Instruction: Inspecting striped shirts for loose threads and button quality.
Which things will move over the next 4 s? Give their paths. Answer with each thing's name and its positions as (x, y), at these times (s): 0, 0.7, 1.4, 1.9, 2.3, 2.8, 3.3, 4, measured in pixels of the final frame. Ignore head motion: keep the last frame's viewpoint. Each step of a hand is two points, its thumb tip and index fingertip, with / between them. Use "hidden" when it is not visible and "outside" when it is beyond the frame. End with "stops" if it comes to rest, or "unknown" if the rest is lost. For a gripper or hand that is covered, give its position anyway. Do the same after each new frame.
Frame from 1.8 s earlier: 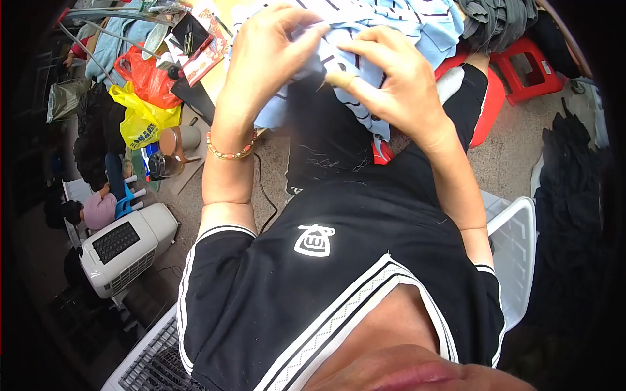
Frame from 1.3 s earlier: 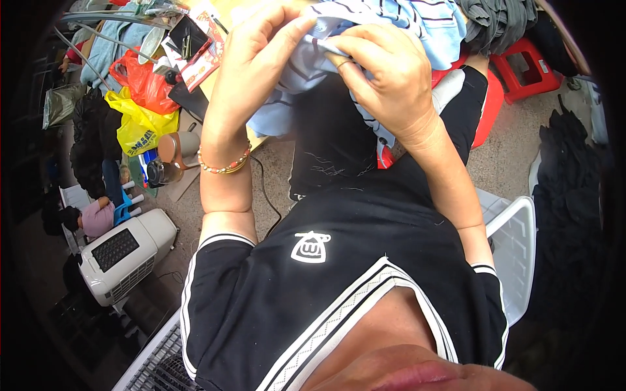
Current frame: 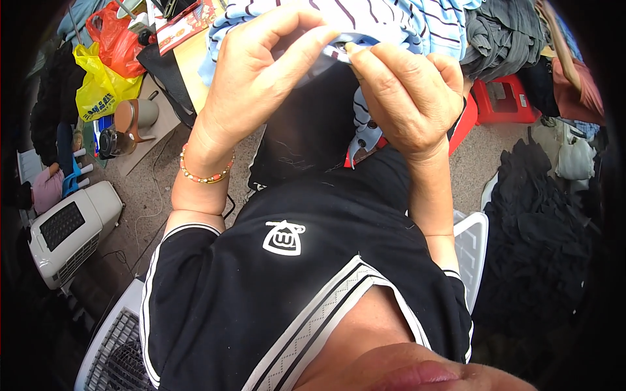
light blue striped shirt with dark buttons: (328, 22) (327, 18) (344, 23) (344, 27) (336, 33) (337, 30) (332, 22) (338, 39)
left hand: (317, 40)/(321, 27) (341, 54)/(338, 29) (338, 57)/(341, 38) (334, 67)/(335, 46) (324, 73)/(329, 55) (328, 70)/(335, 51) (332, 55)/(334, 48) (300, 65)/(305, 55)
right hand: (365, 71)/(356, 51) (364, 50)/(371, 22) (361, 60)/(371, 38) (358, 70)/(369, 51) (350, 81)/(363, 62) (355, 74)/(367, 58) (356, 68)/(365, 47) (360, 91)/(370, 76)

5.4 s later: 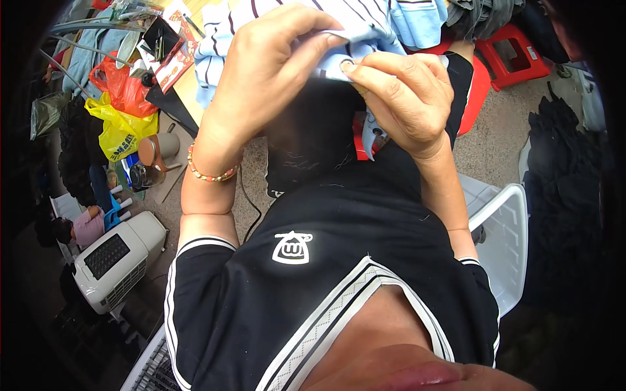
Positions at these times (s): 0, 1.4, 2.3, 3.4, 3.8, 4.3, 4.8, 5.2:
light blue striped shirt with dark buttons: (337, 34) (291, 20) (298, 28) (295, 30) (299, 33) (297, 33) (303, 48) (322, 55)
left hand: (329, 41)/(334, 31) (344, 52)/(342, 31) (331, 61)/(331, 47) (328, 66)/(331, 44) (330, 64)/(334, 46) (325, 59)/(322, 45) (247, 78)/(243, 66) (275, 61)/(305, 36)
right hand: (359, 75)/(355, 72) (359, 47)/(351, 15) (358, 60)/(359, 39) (365, 63)/(360, 43) (364, 65)/(361, 37) (346, 68)/(346, 44) (365, 66)/(361, 40) (375, 48)/(368, 35)

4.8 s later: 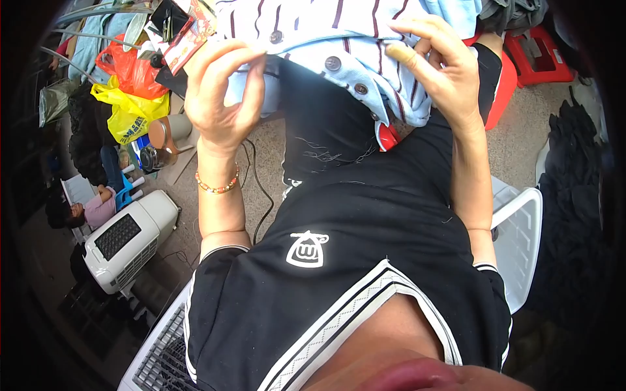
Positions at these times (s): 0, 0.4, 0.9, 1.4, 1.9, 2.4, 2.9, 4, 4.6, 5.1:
light blue striped shirt with dark buttons: (328, 29) (350, 38) (375, 29) (392, 44) (362, 24) (355, 38) (361, 50) (259, 29) (256, 31) outside
left hand: (263, 61)/(258, 48) (296, 43)/(332, 17) (337, 11)/outside (362, 11)/(360, 5) (354, 2)/outside (358, 14)/(363, 12) (370, 6)/(364, 6) (376, 20)/(380, 13) (390, 48)/(381, 17) (374, 42)/(372, 17)
right hand: (396, 54)/(393, 25) (408, 36)/(401, 21) (423, 5)/(415, 6) (444, 6)/outside (354, 87)/(341, 60) (389, 62)/(385, 45) (405, 69)/(393, 37) (412, 48)/(402, 35) (409, 41)/(399, 25) (404, 36)/(406, 22)

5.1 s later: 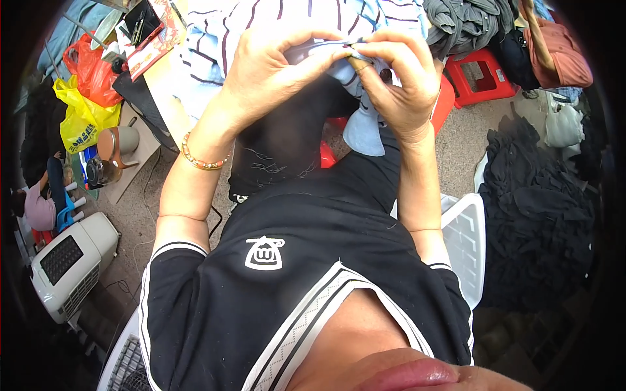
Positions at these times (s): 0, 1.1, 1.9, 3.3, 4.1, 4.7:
light blue striped shirt with dark buttons: (293, 18) (313, 27) (319, 32) (321, 20) (318, 18) (327, 27)
left hand: (331, 61)/(332, 40) (324, 59)/(327, 45) (321, 68)/(331, 63) (391, 64)/(385, 66) (368, 76)/(375, 59) (363, 79)/(377, 70)
right hand: (358, 58)/(363, 45) (340, 65)/(347, 54) (375, 90)/(385, 71) (387, 94)/(396, 84) (386, 86)/(394, 73) (384, 92)/(395, 75)

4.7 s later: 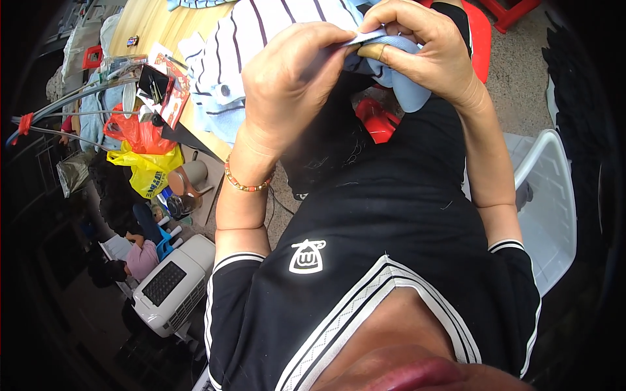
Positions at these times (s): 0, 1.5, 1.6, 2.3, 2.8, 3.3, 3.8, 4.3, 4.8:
left hand: (342, 48)/(346, 33) (338, 51)/(348, 38) (336, 47)/(349, 34) (339, 39)/(346, 30) (341, 34)/(346, 28) (340, 39)/(339, 25) (341, 38)/(345, 29) (343, 31)/(349, 14) (383, 41)/(366, 19)
right hand: (369, 50)/(369, 27) (367, 52)/(371, 31) (367, 47)/(369, 28) (365, 41)/(369, 27) (366, 37)/(370, 24) (375, 40)/(371, 19) (392, 63)/(401, 46) (388, 54)/(377, 17) (407, 65)/(407, 51)

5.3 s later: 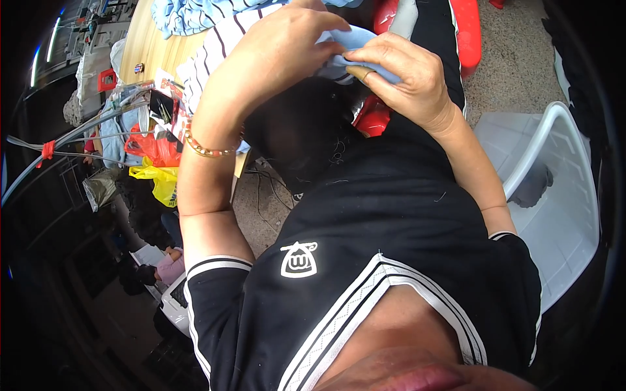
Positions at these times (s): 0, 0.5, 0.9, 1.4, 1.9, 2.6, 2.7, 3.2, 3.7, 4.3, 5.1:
light blue striped shirt with dark buttons: (235, 34) (232, 37) (231, 43) (234, 50) (242, 56) (232, 66) (230, 66) (234, 61) (236, 53) (241, 51) (236, 54)
left hand: (337, 35)/(343, 22) (326, 25)/(322, 23) (326, 21)/(329, 19) (334, 46)/(326, 44) (340, 34)/(339, 36) (326, 38)/(337, 37) (332, 31)/(342, 31) (330, 46)/(333, 29) (318, 56)/(326, 42) (319, 51)/(322, 39) (317, 44)/(315, 29)
right hand: (359, 71)/(354, 58) (358, 86)/(354, 78) (365, 69)/(356, 54) (360, 66)/(350, 53) (365, 51)/(353, 39) (360, 39)/(346, 29) (363, 35)/(347, 23) (361, 40)/(351, 19) (344, 56)/(345, 35) (354, 52)/(345, 30) (343, 40)/(346, 24)

